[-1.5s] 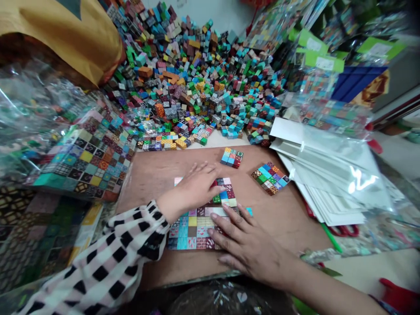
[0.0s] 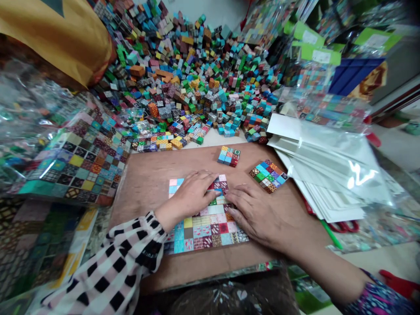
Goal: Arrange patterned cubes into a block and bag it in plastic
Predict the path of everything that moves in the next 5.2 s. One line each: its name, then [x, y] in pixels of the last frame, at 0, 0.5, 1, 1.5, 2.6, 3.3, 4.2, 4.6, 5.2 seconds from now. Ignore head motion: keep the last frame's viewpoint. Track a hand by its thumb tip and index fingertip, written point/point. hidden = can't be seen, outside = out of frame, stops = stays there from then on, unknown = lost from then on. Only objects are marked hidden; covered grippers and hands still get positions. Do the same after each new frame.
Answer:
small cluster of patterned cubes: [229, 156] [229, 156] [229, 156] [229, 156] [229, 156] [229, 158] [237, 175] [236, 182] [237, 189]
left hand: [217, 192]/[220, 177] [219, 192]/[220, 177] [219, 193]/[220, 175] [153, 178]/[159, 166] [201, 217]/[203, 197] [211, 225]/[211, 201] stops
right hand: [230, 210]/[223, 199] [228, 195]/[221, 189] [233, 188]/[223, 179] [237, 207]/[234, 180] [240, 167]/[231, 156] [221, 162]/[219, 148] [232, 186]/[224, 166] [238, 194]/[226, 171] [245, 190]/[230, 172]

